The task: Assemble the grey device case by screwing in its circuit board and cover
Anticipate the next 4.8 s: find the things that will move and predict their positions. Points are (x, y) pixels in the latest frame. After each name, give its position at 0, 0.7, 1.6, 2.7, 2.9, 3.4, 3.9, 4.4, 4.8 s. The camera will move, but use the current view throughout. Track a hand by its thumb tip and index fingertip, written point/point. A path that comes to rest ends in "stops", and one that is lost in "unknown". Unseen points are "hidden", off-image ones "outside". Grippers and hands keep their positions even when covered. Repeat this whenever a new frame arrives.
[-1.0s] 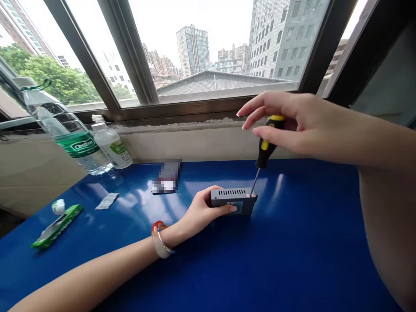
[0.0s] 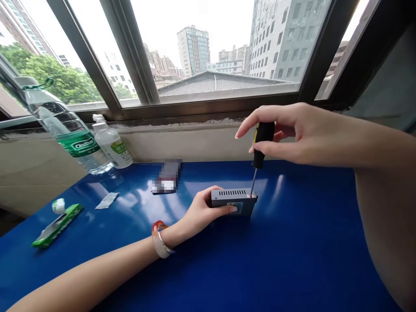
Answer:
black and yellow screwdriver: (260, 153) (264, 150) (235, 148) (236, 152) (234, 152) (231, 156) (230, 157) (226, 161) (216, 165)
grey vented device case: (234, 202) (234, 202) (234, 205) (234, 205) (234, 205) (234, 205) (235, 205) (236, 206) (239, 210)
left hand: (236, 210)/(229, 200) (237, 210)/(229, 200) (215, 182)/(224, 193) (206, 188)/(202, 198) (201, 177)/(202, 189) (234, 212)/(223, 203) (233, 213)/(224, 203) (234, 215)/(227, 204) (234, 218)/(232, 205)
right hand: (251, 149)/(241, 141) (248, 138)/(241, 131) (228, 137)/(221, 122) (224, 139)/(218, 120) (222, 139)/(217, 119) (219, 144)/(213, 126) (215, 146)/(211, 128) (218, 152)/(200, 135) (213, 159)/(201, 156)

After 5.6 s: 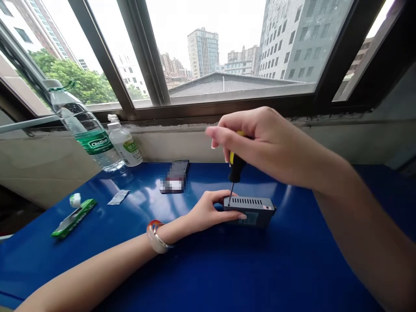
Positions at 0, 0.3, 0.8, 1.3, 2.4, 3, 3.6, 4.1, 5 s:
black and yellow screwdriver: (237, 166) (233, 162) (237, 166) (232, 162) (233, 167) (232, 159) (235, 162) (235, 161) (232, 162)
right hand: (215, 136)/(222, 154) (227, 146)/(203, 124) (226, 147)/(197, 112) (212, 147)/(220, 130) (217, 140)/(206, 149) (225, 135)/(209, 138) (219, 140)/(207, 135) (224, 144)/(203, 130) (222, 161)/(206, 136)

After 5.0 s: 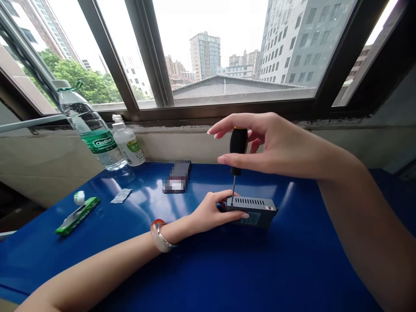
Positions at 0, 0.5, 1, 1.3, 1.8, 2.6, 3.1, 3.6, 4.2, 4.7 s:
black and yellow screwdriver: (237, 161) (242, 157) (248, 134) (255, 126) (254, 127) (291, 103) (284, 119) (251, 157) (255, 159) (260, 168)
grey vented device case: (251, 211) (252, 212) (251, 212) (251, 212) (251, 212) (248, 201) (235, 208) (233, 210) (232, 211) (235, 212)
left hand: (248, 217)/(242, 207) (247, 219)/(242, 204) (225, 184)/(228, 188) (219, 184)/(224, 184) (222, 193)/(227, 188) (242, 212)/(234, 196) (246, 214)/(244, 201) (243, 212)/(240, 201) (243, 213)/(234, 193) (244, 214)/(237, 199)
right hand: (228, 160)/(212, 137) (229, 144)/(218, 128) (240, 120)/(233, 103) (250, 108)/(244, 87) (249, 108)/(244, 86) (305, 60)/(312, 34) (274, 87)/(268, 78) (229, 140)/(238, 144) (233, 143)/(250, 148) (235, 155)/(257, 161)

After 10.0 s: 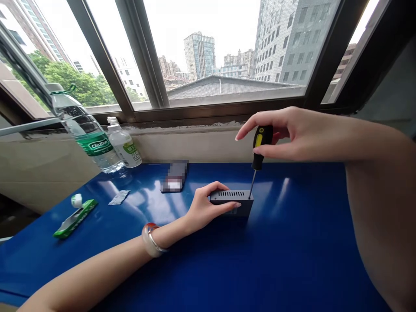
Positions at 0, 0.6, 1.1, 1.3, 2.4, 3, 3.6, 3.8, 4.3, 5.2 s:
right hand: (248, 151)/(239, 142) (241, 149)/(239, 142) (242, 142)/(235, 133) (240, 143)/(233, 134) (238, 148)/(230, 143) (241, 153)/(234, 141) (241, 150)/(246, 144) (243, 145)/(245, 139) (244, 144)/(242, 137) (244, 143)/(241, 136)

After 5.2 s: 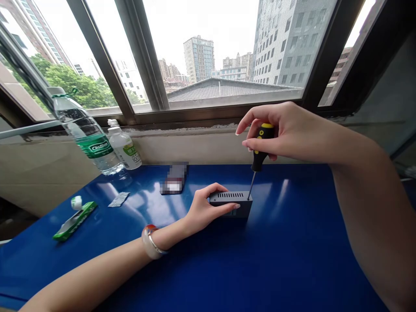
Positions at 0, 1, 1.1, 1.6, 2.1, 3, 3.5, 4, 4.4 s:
small dark screw: (248, 199) (248, 199) (248, 199) (247, 199) (248, 200) (249, 199) (248, 199) (247, 193) (241, 187)
right hand: (242, 146)/(239, 139) (242, 147)/(236, 135) (242, 147)/(236, 135) (242, 148)/(235, 136) (242, 147)/(235, 135) (239, 150)/(247, 151) (246, 150)/(240, 144) (245, 145)/(241, 143) (242, 140)/(240, 137)

